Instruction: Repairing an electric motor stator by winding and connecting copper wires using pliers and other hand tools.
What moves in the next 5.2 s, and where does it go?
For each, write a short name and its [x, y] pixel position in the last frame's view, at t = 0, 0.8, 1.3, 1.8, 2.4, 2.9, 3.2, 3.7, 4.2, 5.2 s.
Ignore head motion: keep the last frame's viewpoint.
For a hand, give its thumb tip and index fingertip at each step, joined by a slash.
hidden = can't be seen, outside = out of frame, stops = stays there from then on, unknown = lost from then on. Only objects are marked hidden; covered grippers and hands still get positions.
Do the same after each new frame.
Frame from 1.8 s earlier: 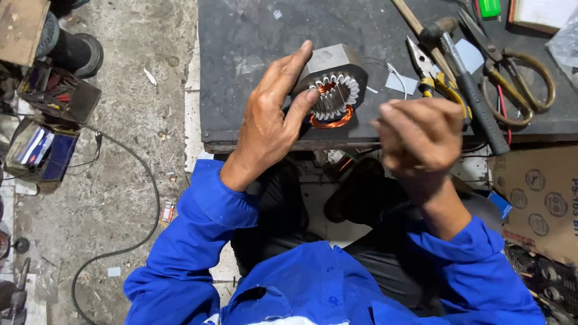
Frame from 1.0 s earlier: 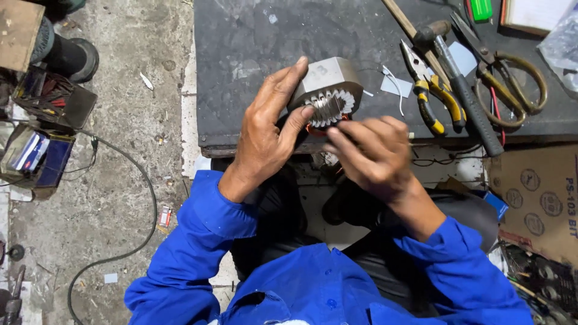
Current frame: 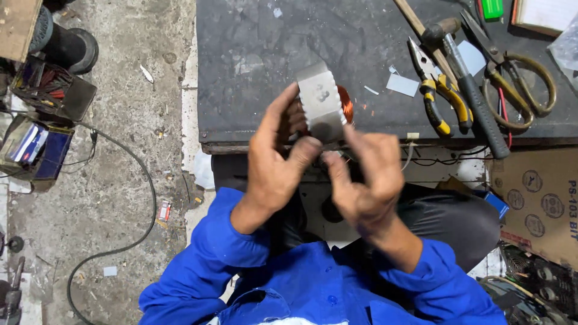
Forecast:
steel motor stator with copper coil: [322, 104] [319, 104] [317, 102] [312, 99] [312, 94] stops
green spool of copper wire: [342, 170] [342, 170] [342, 170] [342, 170] [342, 170] [335, 162] [340, 161] [339, 161] [332, 163] [322, 166]
left hand: [317, 142]/[295, 87] [314, 127]/[305, 81] [329, 147]/[306, 86] [311, 118]/[310, 80] [214, 143]/[209, 131] [313, 188]/[298, 173] [322, 183]/[300, 156] [315, 184]/[289, 157] [322, 192]/[300, 160] [318, 132]/[323, 124]
right hand: [330, 153]/[349, 130] [325, 148]/[321, 149] [335, 150]/[328, 149] [392, 162]/[392, 159] [375, 186]/[379, 180] [328, 177]/[333, 178] [327, 167]/[332, 165] [345, 171]/[352, 168] [334, 167]/[343, 165] [319, 172]/[326, 164]

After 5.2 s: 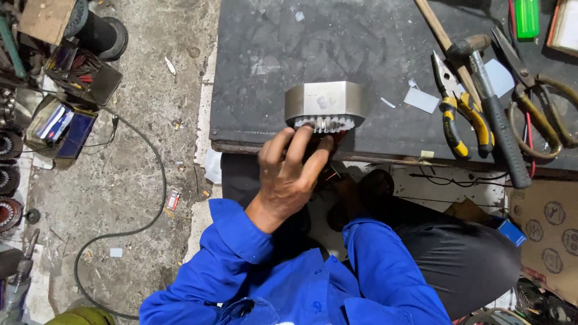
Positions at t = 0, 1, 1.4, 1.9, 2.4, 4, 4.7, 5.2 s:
green spool of copper wire: [331, 176] [332, 177] [332, 177] [360, 197] [362, 233] [295, 267] stops
thin copper wire strand: hidden hidden hidden hidden hidden hidden [375, 250] [438, 264]
left hand: [324, 148]/[330, 140] [333, 132]/[330, 129] [291, 207]/[303, 179] [355, 217]/[345, 202] [363, 228]/[359, 209] [331, 241]/[331, 246] [334, 249]/[345, 252] [321, 250]/[330, 251]
right hand: [327, 181]/[335, 174] [332, 150]/[340, 143] [342, 173]/[347, 179] [376, 179]/[376, 179] [375, 202]/[378, 192] [352, 233]/[354, 243] [418, 263]/[415, 251] unknown

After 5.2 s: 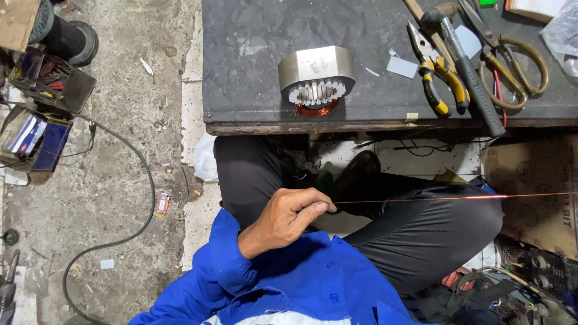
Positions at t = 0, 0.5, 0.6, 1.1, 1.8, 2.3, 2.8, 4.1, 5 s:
thin copper wire strand: [433, 199] [392, 220] [390, 211] [383, 169] [374, 118] [353, 189] [355, 160] [288, 139] [349, 120]
left hand: [325, 204]/[333, 207] [369, 220]/[374, 220] [373, 221]/[372, 222] [358, 219]/[363, 218] [297, 186]/[302, 185] [327, 197]/[338, 200] [268, 170]/[283, 174] [286, 155]/[301, 154] [290, 154]/[285, 129]

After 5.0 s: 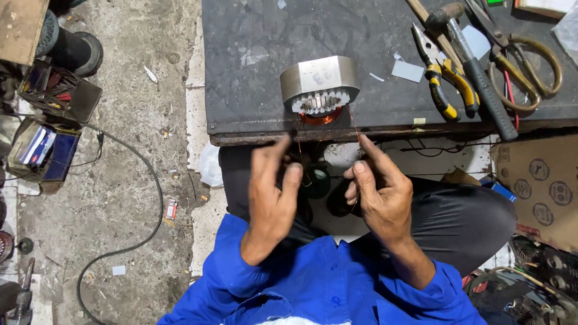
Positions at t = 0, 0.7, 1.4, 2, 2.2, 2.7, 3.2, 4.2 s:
steel motor stator with copper coil: [319, 88] [322, 86] [338, 95] [344, 93] [345, 93] [340, 93] [329, 92] [328, 91]
thin copper wire strand: [354, 126] [351, 109] [291, 72] hidden hidden hidden [365, 91] [343, 147]
left hand: [294, 163]/[289, 137] [307, 106]/[293, 61] [253, 83]/[258, 71] [291, 91]/[289, 68] [289, 86]/[298, 71] [301, 82]/[308, 74] [305, 87]/[315, 73] [312, 85]/[315, 74]
right hand: [360, 163]/[360, 139] [360, 126]/[359, 105] [363, 97]/[355, 86] [365, 93]/[365, 89] [366, 92]/[365, 88] [369, 93]/[359, 88] [368, 115]/[370, 102] [362, 172]/[356, 162]

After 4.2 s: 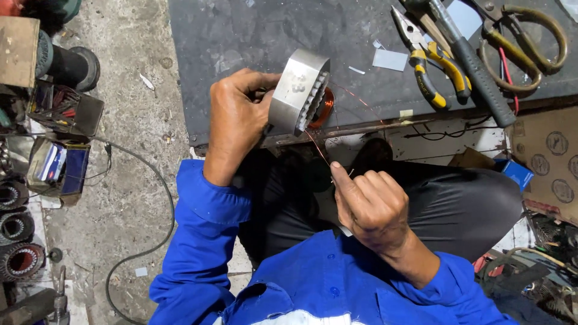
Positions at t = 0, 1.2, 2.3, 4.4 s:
large brass-handled scissors: [510, 34] [510, 34] [510, 34] [534, 43]
thin copper wire strand: [320, 151] [317, 81] [346, 138] [346, 138]
left hand: [281, 89]/[283, 77] [269, 90]/[282, 74] [273, 89]/[288, 82] [299, 83]/[294, 74]
right hand: [340, 177]/[332, 167] [375, 116]/[352, 82] [298, 157]/[304, 132] [550, 48]/[550, 19]

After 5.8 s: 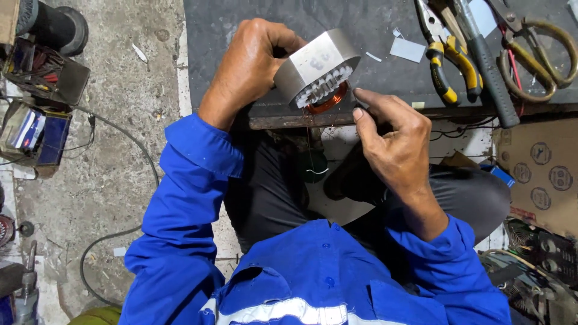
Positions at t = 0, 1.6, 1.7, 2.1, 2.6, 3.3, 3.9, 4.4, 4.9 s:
large brass-handled scissors: [524, 43] hidden [542, 121] [392, 179] [392, 179] [365, 199] [535, 25] [517, 35] [517, 35]
thin copper wire strand: [352, 97] [359, 122] [359, 122] [359, 122] [359, 122] [359, 122] [359, 122] [359, 122] hidden
left hand: [311, 58]/[310, 60] [314, 61]/[312, 54] [314, 62]/[313, 55] [321, 66]/[312, 58] [320, 64]/[314, 58] [311, 62]/[312, 56] stops

